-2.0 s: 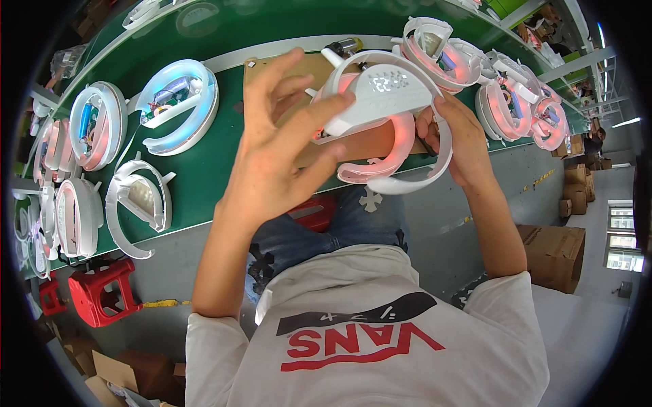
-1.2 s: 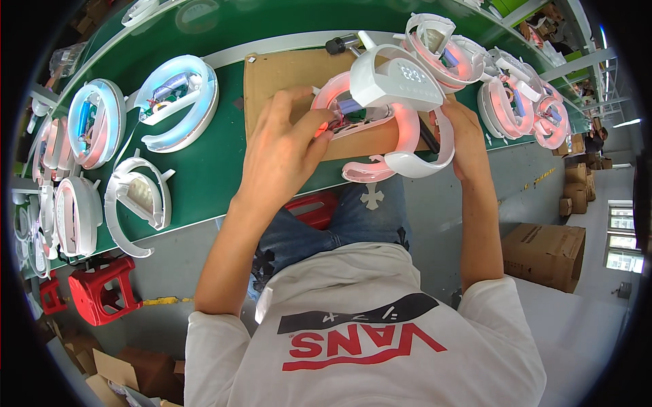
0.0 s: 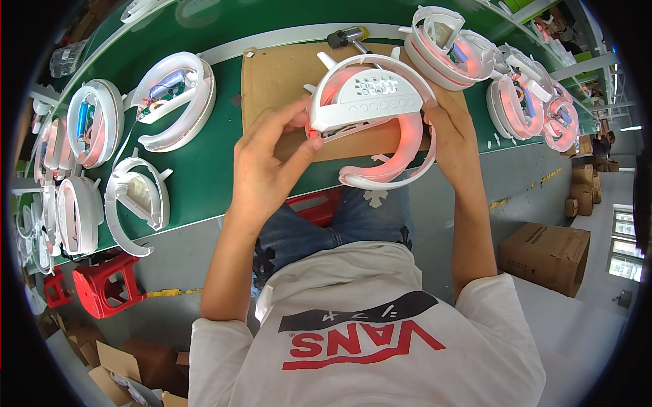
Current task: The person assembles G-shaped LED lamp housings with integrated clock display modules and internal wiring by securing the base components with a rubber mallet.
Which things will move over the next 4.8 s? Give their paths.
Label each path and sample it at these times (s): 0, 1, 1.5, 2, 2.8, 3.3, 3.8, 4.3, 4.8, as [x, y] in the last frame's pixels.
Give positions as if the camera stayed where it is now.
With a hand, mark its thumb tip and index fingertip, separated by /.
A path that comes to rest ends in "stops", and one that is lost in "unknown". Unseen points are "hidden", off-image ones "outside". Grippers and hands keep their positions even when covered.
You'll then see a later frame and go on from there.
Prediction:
white lamp cover with clock display: [370, 104] [366, 106] [363, 109] [362, 111] [363, 111] [363, 115] [360, 108] [359, 104] [355, 103]
left hand: [320, 138]/[311, 104] [317, 117]/[308, 106] [320, 119]/[307, 102] [342, 139]/[333, 99] [338, 142]/[340, 103] [330, 137]/[340, 111] [336, 133]/[336, 87] [345, 133]/[332, 74] [338, 124]/[321, 70]
right hand: [439, 99]/[423, 85] [427, 93]/[416, 76] [422, 104]/[415, 80] [409, 146]/[407, 135] [415, 109]/[417, 85] [400, 115]/[398, 85] [388, 123]/[391, 82] [373, 124]/[384, 79] [372, 123]/[384, 80]

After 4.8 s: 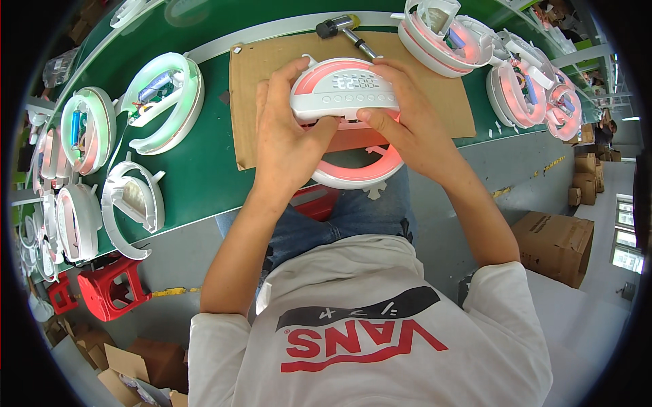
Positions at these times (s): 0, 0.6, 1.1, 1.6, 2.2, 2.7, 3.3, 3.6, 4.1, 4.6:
G-shaped LED lamp body: [349, 122] [346, 121] [344, 121] [347, 123] [350, 128] [373, 171] [334, 139] [335, 144] [335, 164] [335, 163]
white lamp cover with clock display: [346, 94] [343, 93] [342, 95] [342, 103] [366, 146] [375, 195] [368, 167] [372, 172] [368, 201] [368, 199]
left hand: [330, 117]/[309, 61] [338, 124]/[299, 55] [323, 121]/[301, 60] [312, 119]/[304, 73] [345, 162]/[295, 78] [349, 220]/[378, 120] [284, 176]/[254, 70] [288, 163]/[255, 72] [277, 175]/[254, 90] [290, 173]/[231, 82]
right hand: [364, 115]/[377, 69] [359, 115]/[374, 68] [365, 116]/[373, 72] [368, 108]/[374, 76] [387, 150]/[442, 52] [395, 204]/[397, 109] [383, 198]/[401, 120] [378, 208]/[406, 133] [367, 215]/[403, 142] [366, 212]/[406, 145]

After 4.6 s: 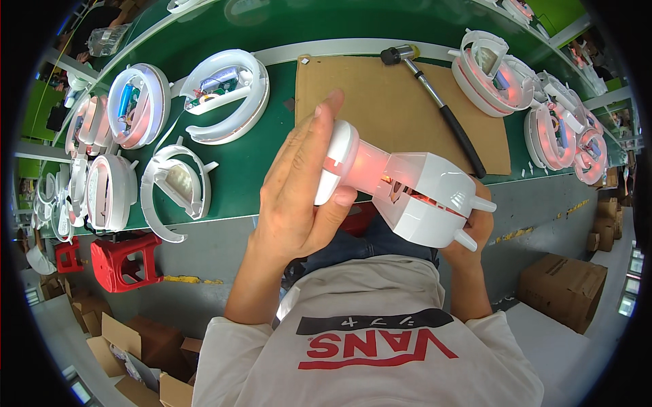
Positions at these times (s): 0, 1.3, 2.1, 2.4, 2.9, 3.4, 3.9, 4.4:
G-shaped LED lamp body: [395, 183] [388, 203] [357, 130] [350, 130] [340, 107] [342, 102] [348, 103] [354, 106]
white lamp cover with clock display: [420, 219] [396, 242] [361, 142] [350, 143] [335, 123] [340, 115] [338, 105] [350, 109]
rubber mallet with black grip: [440, 105] [440, 105] [440, 105] [440, 105] [444, 102] [446, 178] [429, 189] [455, 162]
left hand: [362, 185]/[323, 94] [367, 135]/[359, 133] [389, 106]/[383, 95] [405, 105]/[410, 86] [304, 158]/[348, 122] [351, 159]/[349, 114] [346, 156]/[351, 113] [317, 161]/[327, 127]
right hand: [408, 231]/[453, 175] [384, 243]/[429, 204] [400, 191]/[383, 178] [418, 194]/[423, 164] [458, 140]/[461, 120] [481, 227]/[483, 192] [462, 241]/[467, 203] [480, 220]/[483, 184]

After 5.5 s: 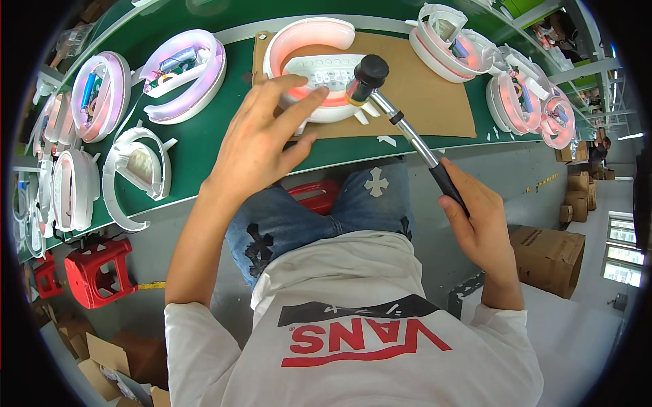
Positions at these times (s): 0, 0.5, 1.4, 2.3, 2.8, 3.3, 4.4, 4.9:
G-shaped LED lamp body: [318, 69] [327, 72] [335, 78] [348, 84] [348, 83] [349, 83] [332, 79] [332, 76]
white lamp cover with clock display: [324, 73] [346, 70] [354, 70] [362, 66] [354, 61] [349, 61] [324, 60] [325, 57]
rubber mallet with black grip: [413, 138] [429, 129] [419, 147] [421, 165] [430, 147] [481, 139] [444, 137] [414, 143]
left hand: [304, 131]/[321, 103] [310, 124]/[321, 86] [311, 122]/[315, 92] [331, 136]/[335, 109] [301, 126]/[319, 95] [316, 132]/[325, 90] [341, 135]/[333, 116] [337, 132]/[333, 106]
right hand: [446, 199]/[448, 159] [460, 195]/[462, 158] [449, 210]/[453, 171] [458, 225]/[466, 187] [458, 210]/[461, 174] [472, 220]/[485, 180] [461, 220]/[469, 179] [443, 212]/[447, 173]

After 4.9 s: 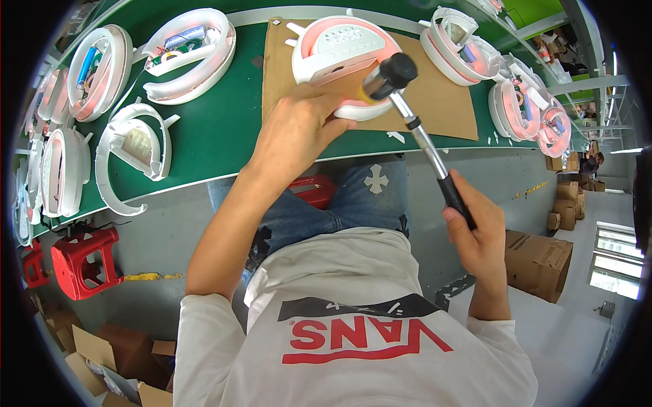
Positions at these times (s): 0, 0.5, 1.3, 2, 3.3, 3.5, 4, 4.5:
G-shaped LED lamp body: [346, 67] [336, 66] [365, 80] [364, 109] [349, 112] [357, 108] [367, 79] [367, 101]
white lamp cover with clock display: [341, 48] [344, 46] [406, 58] [416, 101] [343, 50] [325, 56] [354, 60] [354, 82]
rubber mallet with black grip: [423, 139] [420, 90] [411, 25] stops
left hand: [347, 123]/[345, 97] [332, 135]/[338, 104] [360, 188]/[372, 126] [370, 241]/[375, 184] [322, 107]/[294, 23] [321, 133]/[286, 36] [295, 95]/[270, 46] [310, 121]/[282, 60]
right hand: [448, 208]/[454, 171] [437, 140]/[439, 106] [380, 108]/[359, 97] [361, 225]/[371, 158] [468, 112]/[409, 94] [460, 90]/[405, 65] [428, 105]/[414, 62] [450, 120]/[426, 66]

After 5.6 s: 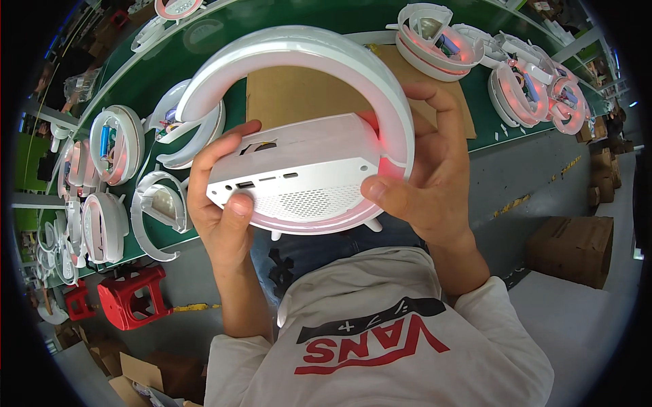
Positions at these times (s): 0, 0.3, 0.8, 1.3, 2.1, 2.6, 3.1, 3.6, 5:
G-shaped LED lamp body: [306, 142] [296, 138] [298, 111] [275, 114] [279, 112] [293, 99] [302, 137] [288, 157] [252, 205]
white lamp cover with clock display: [301, 128] [296, 123] [297, 56] [270, 70] [273, 63] [287, 56] [306, 95] [297, 150] [236, 172]
left hand: [242, 201]/[227, 131] [285, 202]/[256, 131] [281, 174]/[253, 117] [337, 172]/[297, 102] [337, 153]/[303, 95] [334, 156]/[314, 91] [237, 115]/[215, 90] [271, 145]/[266, 113] [251, 234]/[173, 180]
right hand: [368, 188]/[397, 76] [363, 188]/[400, 61] [375, 165]/[365, 47] [335, 163]/[345, 56] [340, 159]/[350, 34] [350, 153]/[351, 64] [359, 144]/[368, 142] [355, 196]/[340, 210] [308, 202]/[262, 113]

